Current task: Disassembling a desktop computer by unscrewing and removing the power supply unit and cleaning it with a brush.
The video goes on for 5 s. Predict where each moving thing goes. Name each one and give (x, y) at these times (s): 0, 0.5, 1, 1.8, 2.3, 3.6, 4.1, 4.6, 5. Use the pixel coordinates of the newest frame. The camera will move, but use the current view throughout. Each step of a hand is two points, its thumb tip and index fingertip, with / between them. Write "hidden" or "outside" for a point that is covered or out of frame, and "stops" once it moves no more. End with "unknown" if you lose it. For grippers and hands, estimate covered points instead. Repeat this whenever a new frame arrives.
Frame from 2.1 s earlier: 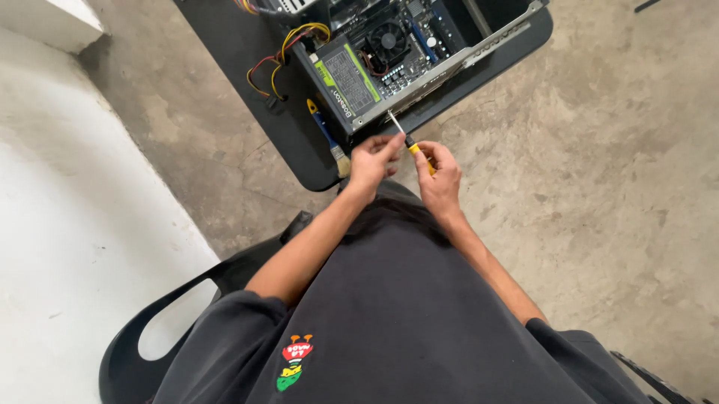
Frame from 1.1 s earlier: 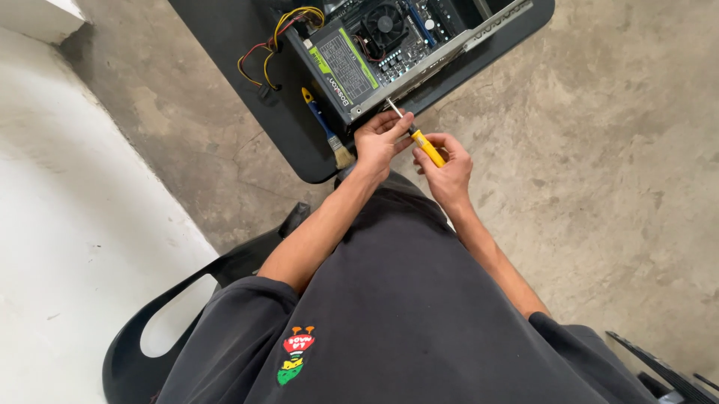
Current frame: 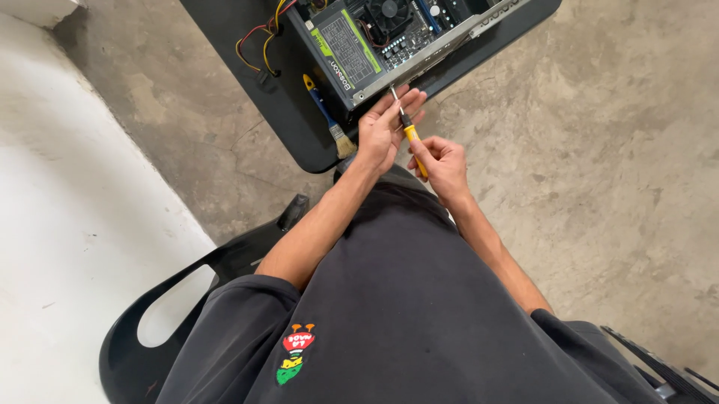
yellow-handled screwdriver: (409, 130) (416, 127) (411, 139) (325, 180) (304, 243) (288, 251) (318, 190) (371, 81) (377, 149)
left hand: (402, 99)/(406, 85) (404, 98)/(395, 84) (400, 99)/(391, 86) (336, 138)/(338, 115) (284, 226)/(277, 216) (265, 234)/(259, 228) unknown
right hand: (413, 140)/(412, 148) (423, 110)/(421, 120) (388, 85)/(393, 84) (306, 16)/(307, 8) unknown

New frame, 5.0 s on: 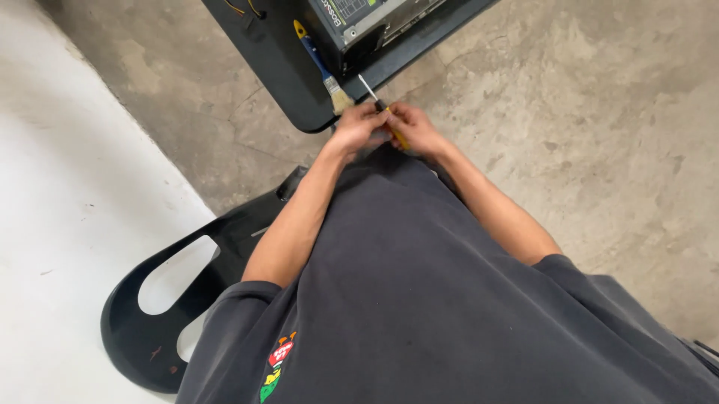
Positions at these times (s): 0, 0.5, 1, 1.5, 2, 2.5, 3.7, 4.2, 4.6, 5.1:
yellow-handled screwdriver: (384, 112) (370, 112) (369, 106) (368, 106) (374, 108) (367, 108) (358, 112) (367, 101) (354, 130) (346, 136)
left hand: (388, 105)/(384, 103) (369, 94)/(369, 95) (368, 93)/(366, 95) (366, 91)/(369, 91) (372, 98)/(366, 89) (363, 100)/(363, 80) (347, 87)/(362, 80) (352, 78)/(354, 80) (347, 107)/(352, 102) (342, 115)/(345, 110)
right hand: (387, 112)/(383, 114) (372, 108)/(363, 113) (376, 106)/(366, 111) (371, 107)/(366, 112) (376, 112)/(374, 113) (377, 122)/(374, 118) (364, 72)/(360, 73) (348, 66)/(346, 70) (340, 69)/(344, 73) (342, 69)/(345, 77)

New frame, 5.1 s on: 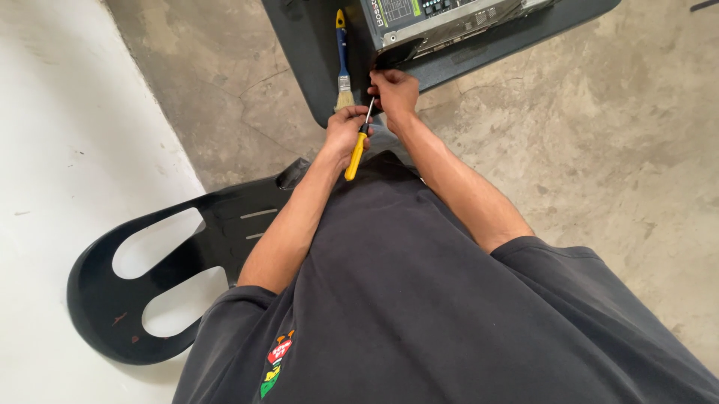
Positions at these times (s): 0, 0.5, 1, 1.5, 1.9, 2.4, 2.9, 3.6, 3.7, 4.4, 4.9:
yellow-handled screwdriver: (362, 137) (357, 132) (307, 131) (297, 245) (313, 256) (332, 268) (281, 83) hidden hidden hidden hidden
open desktop computer case: (449, 16) (449, 16) (449, 16) (449, 16) (449, 16) (449, 16) (449, 16) (449, 16) (449, 16) outside outside
left hand: (362, 115)/(366, 111) (359, 113)/(363, 107) (307, 112)/(310, 106) (287, 235)/(284, 229) (334, 271)/(344, 266) (318, 256)/(323, 251) (278, 73)/(271, 64) (346, 27)/(345, 9) (350, 29)/(347, 10) (338, 25)/(328, 15) (344, 20)/(338, 10)
right hand: (372, 71)/(373, 80) (371, 83)/(373, 86) (341, 129)/(342, 124) outside outside outside (333, 134)/(328, 128) (429, 85)/(423, 75) (437, 81)/(428, 74) outside outside

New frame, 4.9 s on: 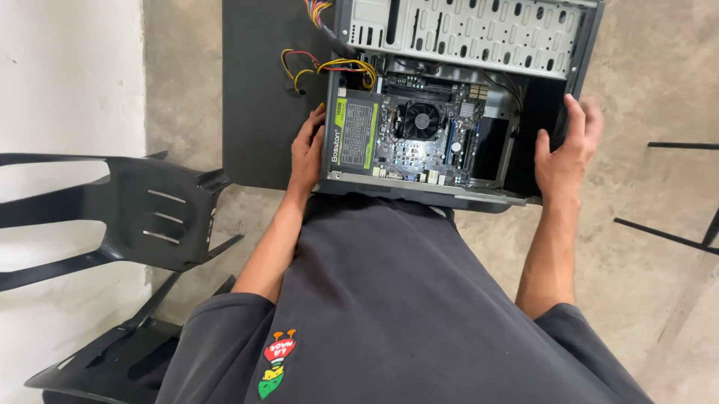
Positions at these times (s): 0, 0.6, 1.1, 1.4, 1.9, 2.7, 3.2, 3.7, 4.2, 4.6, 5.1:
power supply unit with cables: (355, 134) (354, 137) (348, 140) (350, 138) (349, 133) (355, 129) (354, 124) (358, 125) (377, 125) (384, 121) (387, 119)
left hand: (323, 128)/(326, 113) (324, 87)/(313, 52) (329, 90)/(327, 63) (356, 111)/(372, 72) (347, 146)/(345, 99) (361, 157)/(360, 90) (350, 138)/(348, 98) (339, 133)/(345, 99) (335, 128)/(342, 102) (392, 159)/(353, 113) (413, 158)/(351, 106)
right hand: (543, 133)/(566, 99) (341, 122)/(361, 62) (340, 118)/(345, 74) (341, 142)/(368, 72) (348, 141)/(376, 80) (355, 145)/(376, 78) (366, 173)/(380, 78) (359, 170)/(378, 86) (383, 168)/(398, 100) (394, 164)/(404, 87) (397, 161)/(409, 77)

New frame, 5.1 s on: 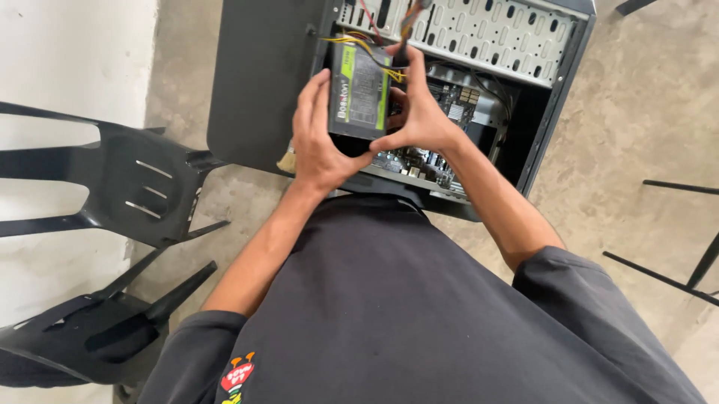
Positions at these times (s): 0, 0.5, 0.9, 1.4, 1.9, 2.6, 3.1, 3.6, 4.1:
power supply unit with cables: (359, 92) (371, 70) (342, 56) (365, 78) (355, 51) (253, 95) (8, 105) (72, 163) (110, 167)
left hand: (385, 140)/(327, 76) (389, 123)/(351, 55) (360, 102)/(319, 34) (374, 129)/(353, 94) (371, 85)/(341, 40) (206, 100)/(148, 54) outside outside (65, 177)/(76, 171)
right hand: (367, 139)/(387, 53) (373, 107)/(418, 9) (370, 137)/(407, 59) (386, 117)/(403, 83) (374, 109)/(382, 69) (391, 95)/(388, 76) (368, 79)/(371, 65) (139, 151)/(155, 107) (207, 131)/(215, 110)

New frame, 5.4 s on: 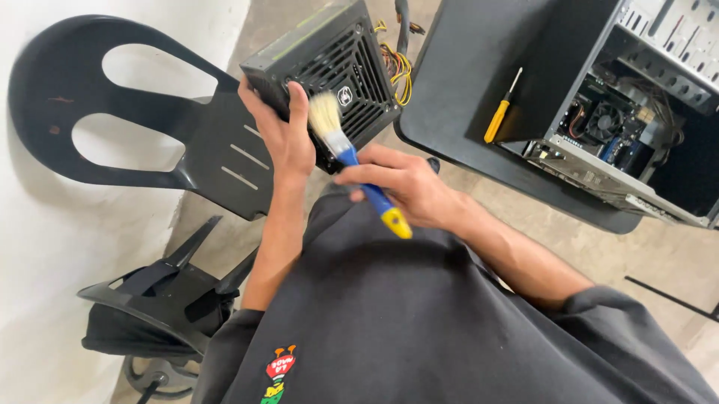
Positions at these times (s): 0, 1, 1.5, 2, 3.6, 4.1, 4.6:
blue and yellow paintbrush: (357, 168) (344, 231) (431, 75) (539, 94) (415, 121) (453, 103) (511, 77)
power supply unit with cables: (326, 84) (307, 81) (311, 98) (306, 78) (291, 94) (361, 145) (365, 177)
left hand: (295, 84)/(264, 68) (266, 72)/(242, 57) (267, 80)/(247, 60) (243, 81)/(292, 77) (324, 92)/(372, 83) (326, 94)/(382, 95) (326, 113)/(363, 113)
right hand: (356, 184)/(341, 173) (346, 214)/(333, 205) (398, 84)/(390, 93) (497, 78)/(478, 92) (426, 115)/(408, 122) unknown

